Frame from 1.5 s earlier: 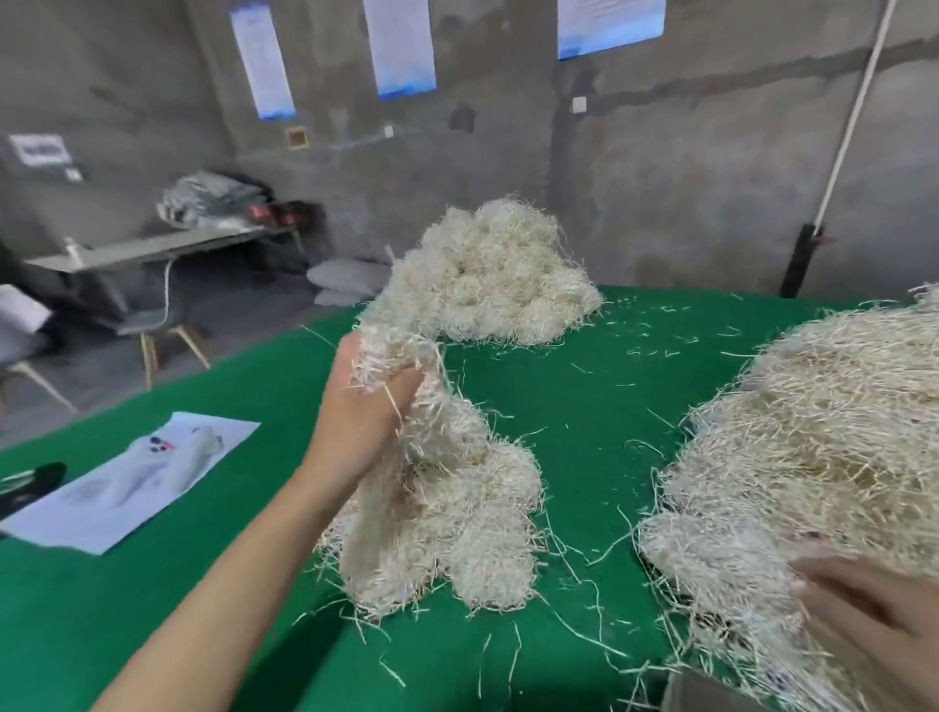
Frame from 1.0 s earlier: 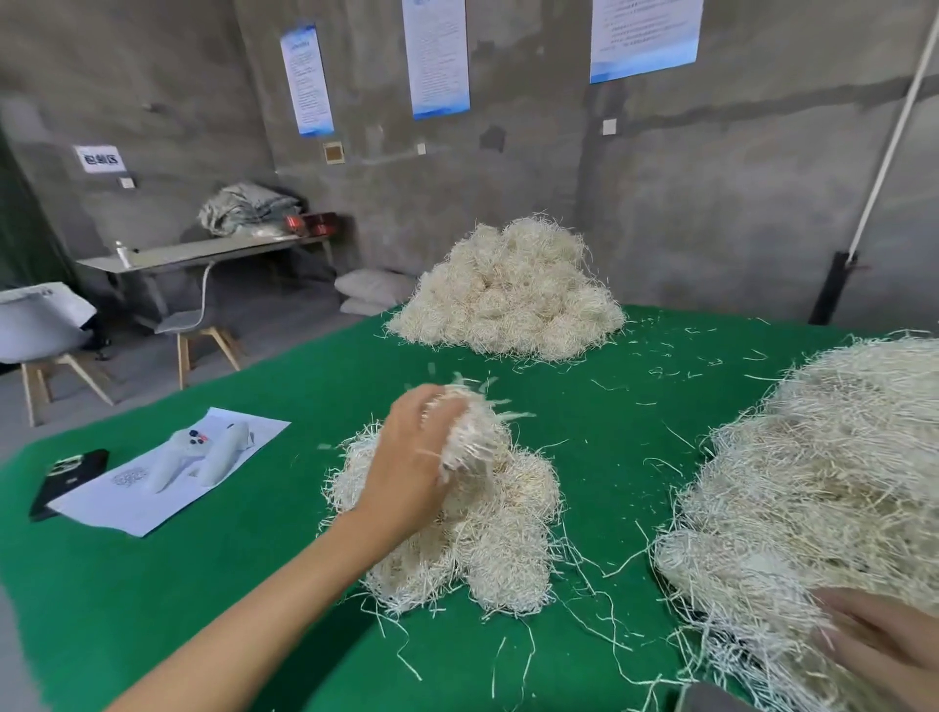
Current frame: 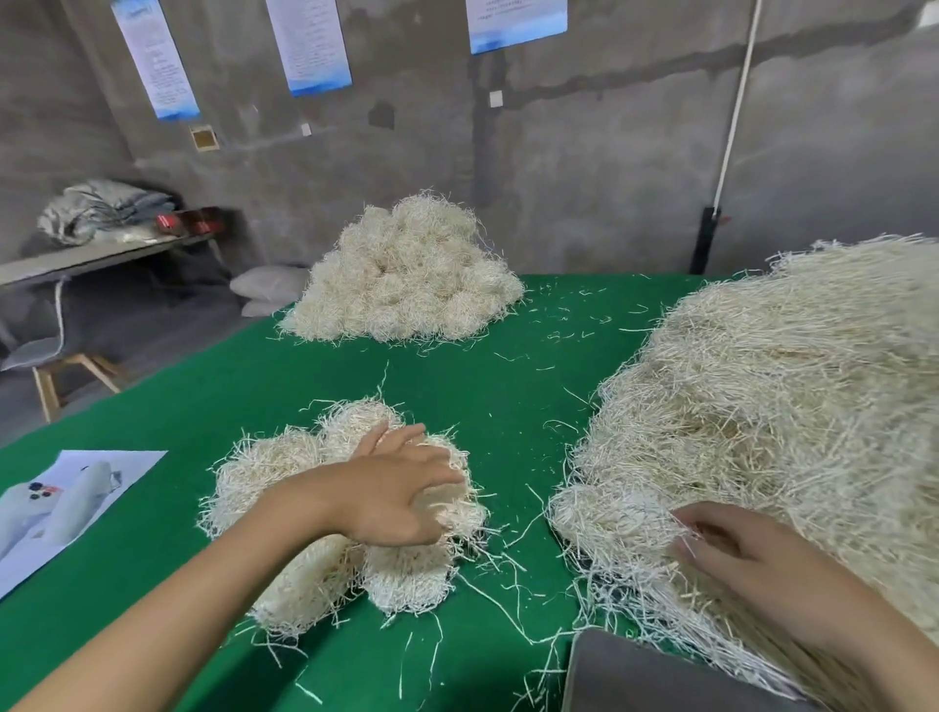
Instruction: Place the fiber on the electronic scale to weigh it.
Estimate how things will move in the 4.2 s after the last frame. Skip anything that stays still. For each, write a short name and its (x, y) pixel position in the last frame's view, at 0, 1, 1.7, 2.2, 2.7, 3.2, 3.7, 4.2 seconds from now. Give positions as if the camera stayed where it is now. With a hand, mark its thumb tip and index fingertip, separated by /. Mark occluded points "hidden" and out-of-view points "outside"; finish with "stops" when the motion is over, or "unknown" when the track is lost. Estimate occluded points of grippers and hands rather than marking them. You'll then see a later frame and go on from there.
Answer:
pale fiber ball: (437, 492) (418, 465) stops
bundle of pale fiber strands: hidden (826, 511) (732, 460) (749, 476) (713, 480) (656, 498) (635, 465) (667, 447)
left hand: (439, 520)/(471, 472) (818, 562)/(856, 438) (742, 479)/(805, 456) (693, 491)/(702, 405) (742, 424)/(751, 444) (623, 488)/(630, 472) (611, 456)/(615, 448) (604, 430)/(626, 428)
right hand: (671, 543)/(663, 512) (833, 520)/(826, 511) (725, 486)/(689, 457) (854, 502)/(832, 498) (715, 501)/(691, 512) (759, 541)/(730, 435) (764, 504)/(730, 421) (762, 513)/(777, 423)

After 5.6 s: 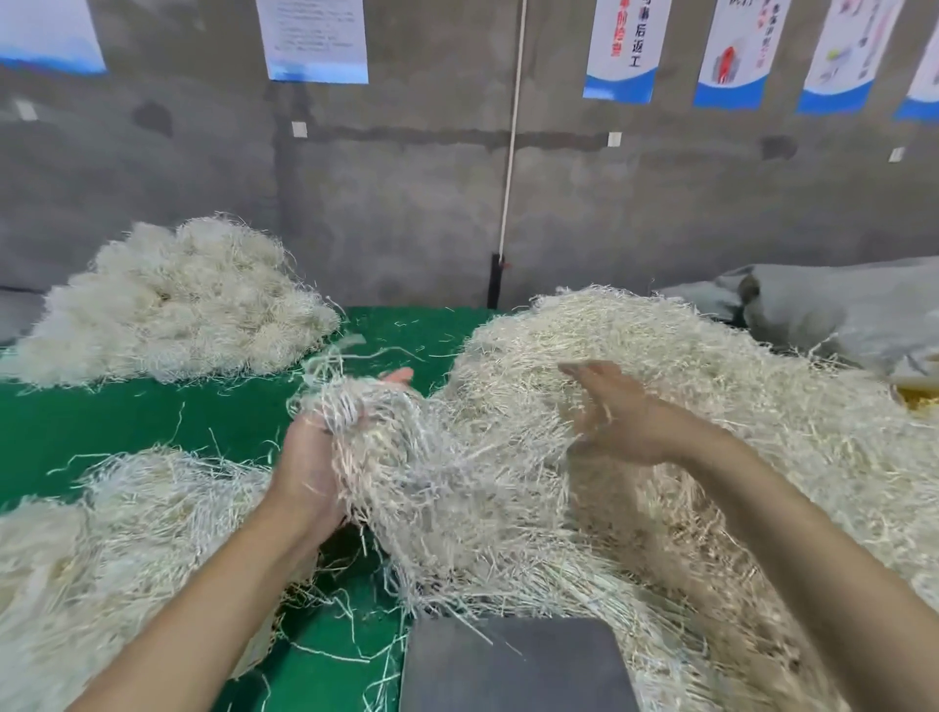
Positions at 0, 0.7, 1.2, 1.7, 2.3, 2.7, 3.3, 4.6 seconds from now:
bundle of pale fiber strands: (389, 448) (453, 479) (391, 399) (475, 410) (494, 426) (456, 443) (395, 388) (434, 393)
left hand: (354, 404)/(401, 409) (387, 467)/(397, 432) (365, 364)/(361, 370) (497, 419)/(518, 434) (430, 386)/(417, 368) (469, 357)/(453, 368) (394, 355)/(402, 353) (425, 352)/(365, 363)
right hand: (576, 450)/(552, 361) (567, 482)/(552, 452) (554, 439)/(561, 377) (434, 391)/(475, 395) (511, 376)/(548, 375) (476, 371)/(468, 362) (544, 489)/(537, 445) (485, 377)/(475, 360)

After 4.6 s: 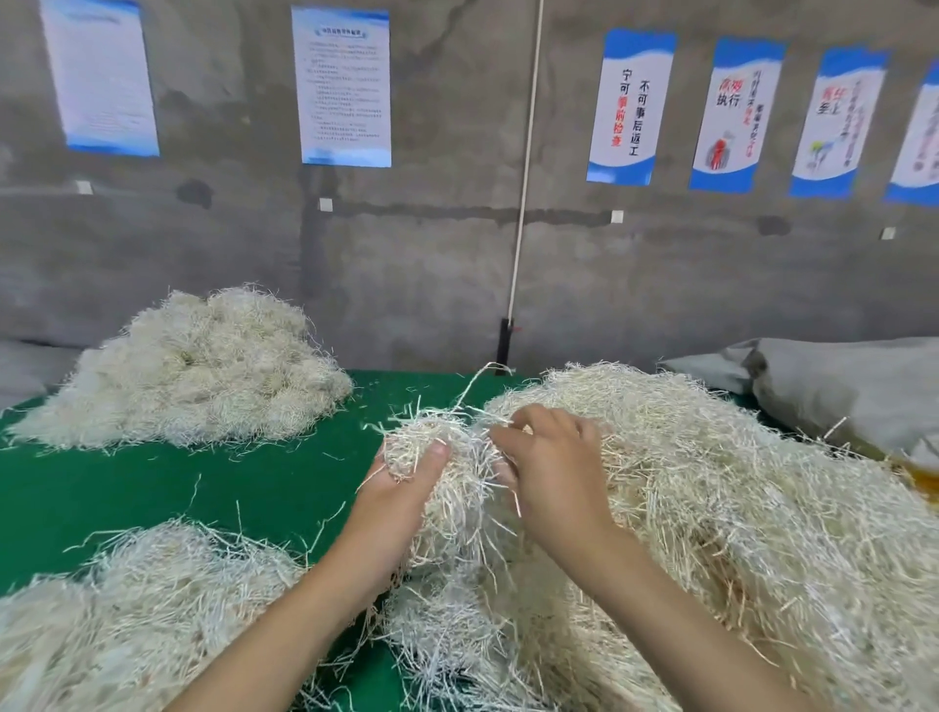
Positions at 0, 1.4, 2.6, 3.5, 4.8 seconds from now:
bundle of pale fiber strands: (448, 477) (471, 435) (444, 545) (363, 470) (522, 470)
left hand: (442, 439)/(381, 443) (500, 391)/(441, 385) (459, 520)/(411, 480) (404, 400)/(404, 411) (536, 487)/(498, 394)
right hand: (499, 462)/(489, 444) (520, 337)/(485, 393) (641, 496)/(628, 481) (448, 582)/(458, 545) (595, 465)/(572, 449)

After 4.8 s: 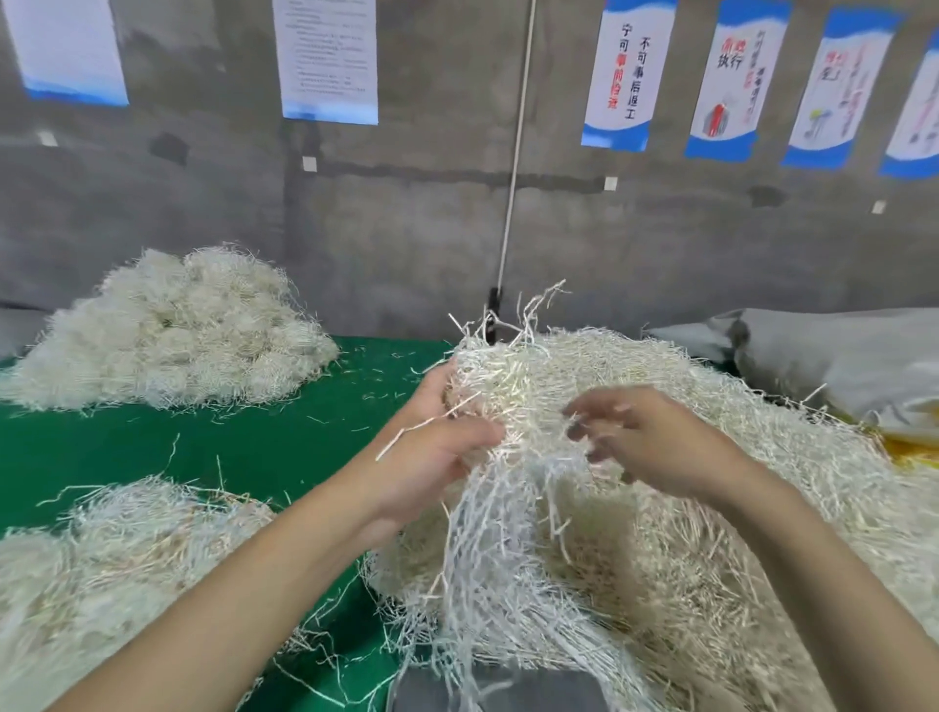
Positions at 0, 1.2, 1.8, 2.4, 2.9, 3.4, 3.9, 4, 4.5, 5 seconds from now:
bundle of pale fiber strands: (499, 426) outside outside stops
left hand: (511, 441)/(477, 352) (517, 710)/(518, 657) outside/(472, 600) (521, 628)/(534, 593) (482, 569)/(501, 562) (419, 513)/(436, 514) (430, 514)/(441, 504) (438, 522)/(449, 507) (435, 496)/(426, 467) (380, 479)/(397, 494)
right hand: (571, 421)/(549, 406) outside outside/(560, 616) (585, 623)/(571, 594) (611, 638)/(591, 618) (645, 601)/(625, 582) (537, 506)/(528, 445) (531, 496)/(515, 475) (448, 527)/(450, 475) (582, 491)/(573, 475)

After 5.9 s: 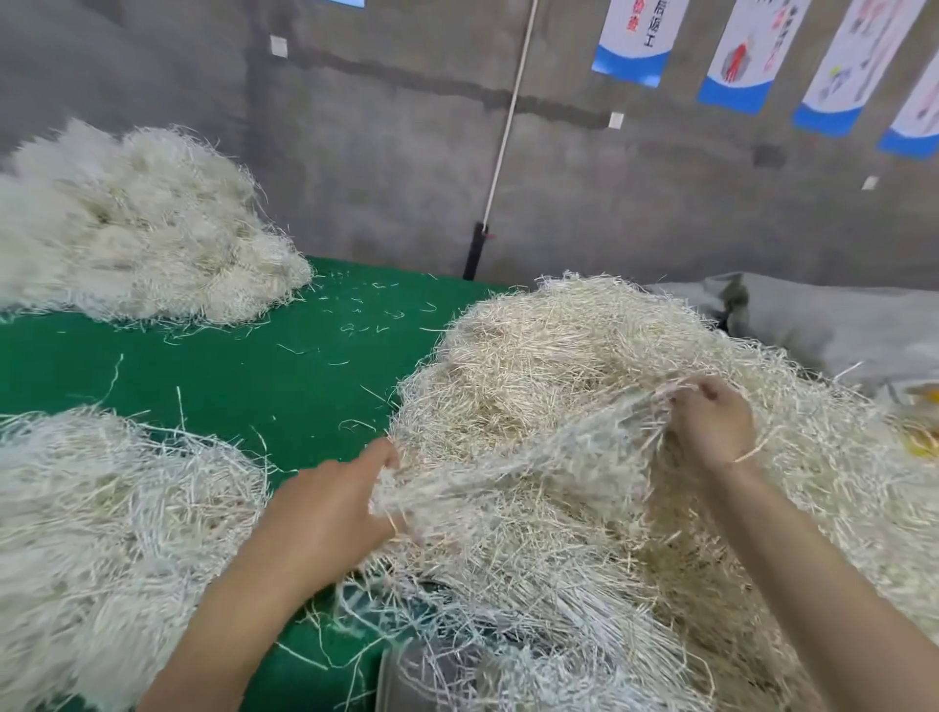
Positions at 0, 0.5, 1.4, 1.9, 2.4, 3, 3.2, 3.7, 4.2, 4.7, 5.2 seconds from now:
bundle of pale fiber strands: (550, 683) (550, 683) (550, 683) (550, 683) (550, 683) (550, 683) (550, 683) outside outside stops
small tuft of pale fiber: (440, 492) (289, 402) (328, 407) (474, 426) (545, 532) outside outside outside outside stops
left hand: (413, 516)/(404, 453) (248, 384)/(254, 369) (291, 382)/(315, 367) (421, 444)/(462, 404) (565, 606)/(579, 437) outside outside outside outside/(474, 607) (507, 617)/(522, 581) (496, 694)/(500, 609)
right hand: (684, 400)/(667, 394) (581, 454)/(553, 372) (546, 410)/(527, 390) (496, 458)/(468, 412) (544, 568)/(524, 445) (605, 665)/(577, 584) outside/(589, 709) outside/(550, 695) outside/(719, 601) (610, 646)/(594, 588) (660, 709)/(642, 635)

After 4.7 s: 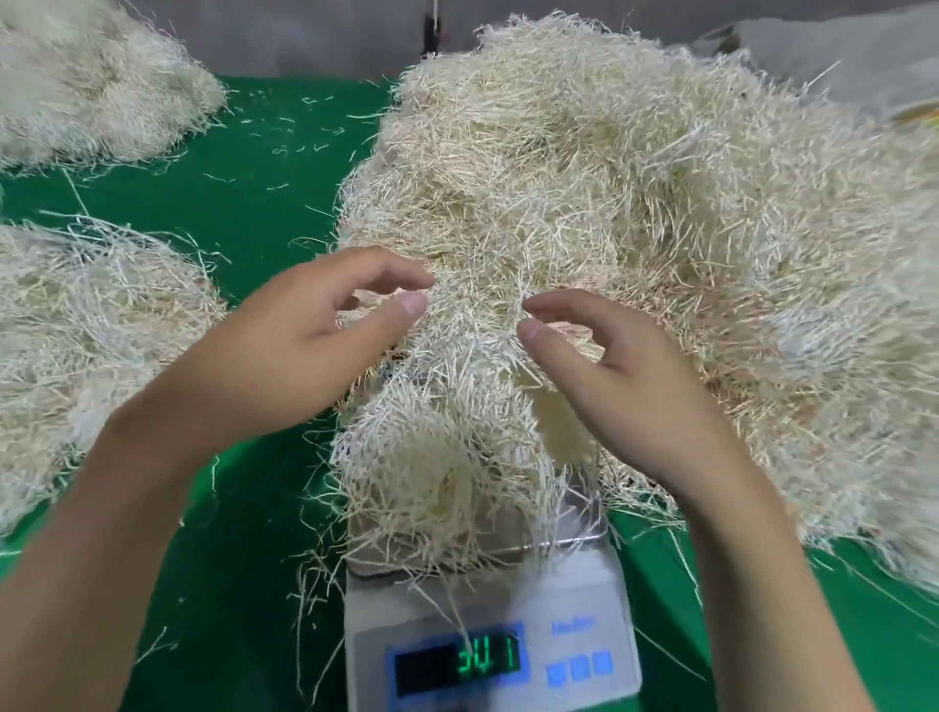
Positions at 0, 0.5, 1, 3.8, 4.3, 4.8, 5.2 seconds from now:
bundle of pale fiber strands: (469, 448) (469, 448) (469, 448) (382, 197) (395, 193) (409, 189) (375, 140)
left hand: (416, 295)/(437, 278) (383, 315)/(411, 294) (326, 377)/(362, 327) (370, 203)/(394, 168) unknown
right hand: (524, 321)/(519, 293) (559, 344)/(555, 311) (508, 364)/(544, 289) unknown

